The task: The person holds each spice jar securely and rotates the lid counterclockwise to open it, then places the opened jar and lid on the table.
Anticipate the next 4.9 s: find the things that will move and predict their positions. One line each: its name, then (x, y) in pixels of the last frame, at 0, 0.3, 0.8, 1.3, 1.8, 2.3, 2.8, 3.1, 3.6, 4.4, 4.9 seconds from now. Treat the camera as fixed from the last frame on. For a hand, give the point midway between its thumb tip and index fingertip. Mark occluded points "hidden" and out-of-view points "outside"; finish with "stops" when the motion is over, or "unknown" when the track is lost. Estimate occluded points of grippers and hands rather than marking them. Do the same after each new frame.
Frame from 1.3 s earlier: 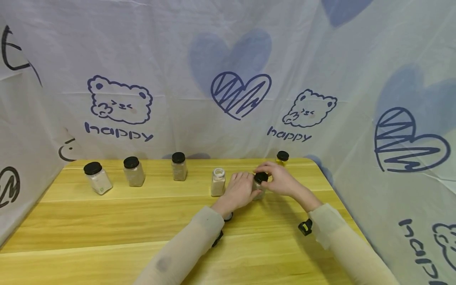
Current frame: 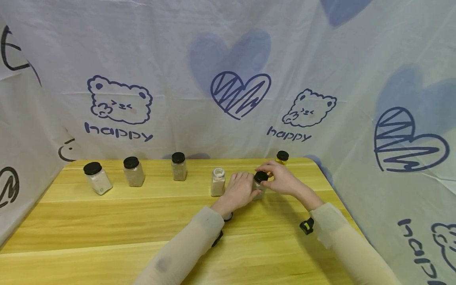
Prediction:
black lid with stained white liner: (261, 177) (262, 176) (261, 176) (261, 176) (264, 171) (273, 176) (272, 195) (267, 205) (265, 211) stops
left hand: (254, 183) (254, 183) (254, 184) (254, 184) (254, 183) (254, 183) (254, 183) (255, 183) (254, 182) (255, 180) (260, 171)
right hand: (255, 174) (256, 175) (253, 174) (255, 174) (257, 170) (267, 174) (267, 191) (263, 201) (261, 207) (268, 197) (281, 177)

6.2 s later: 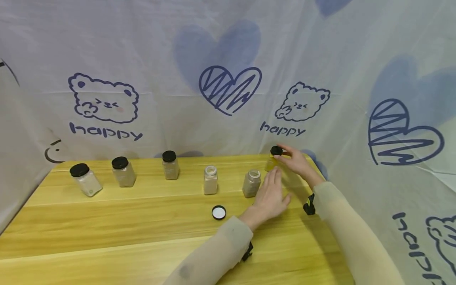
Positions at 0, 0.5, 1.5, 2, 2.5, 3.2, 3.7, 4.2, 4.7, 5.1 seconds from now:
jar of yellow spice: (273, 162) (274, 164) (283, 190) (284, 192) stops
black lid with yellowish liner: (276, 150) (277, 153) (286, 179) stops
left hand: (281, 179) (279, 178) (279, 182) (279, 187) stops
right hand: (273, 149) (273, 152) (281, 177) stops

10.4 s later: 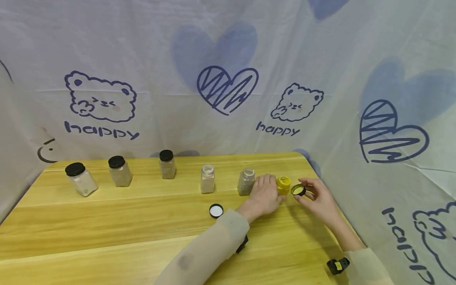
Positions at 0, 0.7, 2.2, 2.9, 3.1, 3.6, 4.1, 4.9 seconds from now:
black lid with yellowish liner: (299, 190) (294, 205) (288, 214) stops
black screw lid: (166, 155) (166, 155) (166, 155) (166, 155) (166, 155) (166, 155) (166, 155) (165, 164)
left hand: (275, 183) (275, 183) (175, 162) (163, 164) (164, 163) (166, 164) (167, 164) (165, 173)
right hand: (292, 186) (290, 199) (278, 186) (228, 159) (217, 155) (193, 153) (174, 156) (165, 162)

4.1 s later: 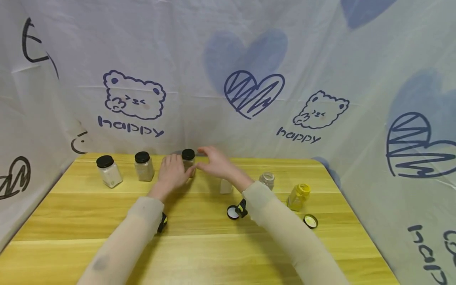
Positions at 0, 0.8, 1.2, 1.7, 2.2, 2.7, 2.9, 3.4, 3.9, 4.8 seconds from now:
jar of gray-brown spice: (189, 165) (188, 175) (189, 179) stops
black screw lid: (188, 154) (188, 163) (188, 167) stops
left hand: (187, 162) (186, 171) (186, 176) stops
right hand: (197, 156) (187, 161) stops

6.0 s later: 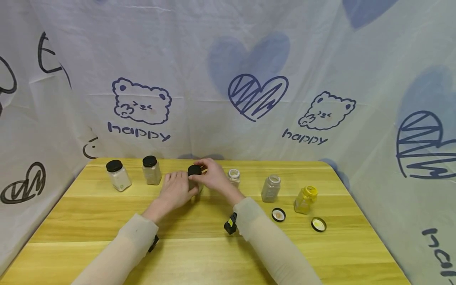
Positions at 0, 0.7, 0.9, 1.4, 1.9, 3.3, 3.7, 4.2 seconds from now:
black screw lid: (195, 170) (194, 171) (194, 171) (194, 170) (194, 170) (200, 166) (207, 181) (210, 202)
right hand: (192, 168) (193, 168) (192, 168) (193, 167) (191, 168) (198, 164) (205, 179) (208, 199)

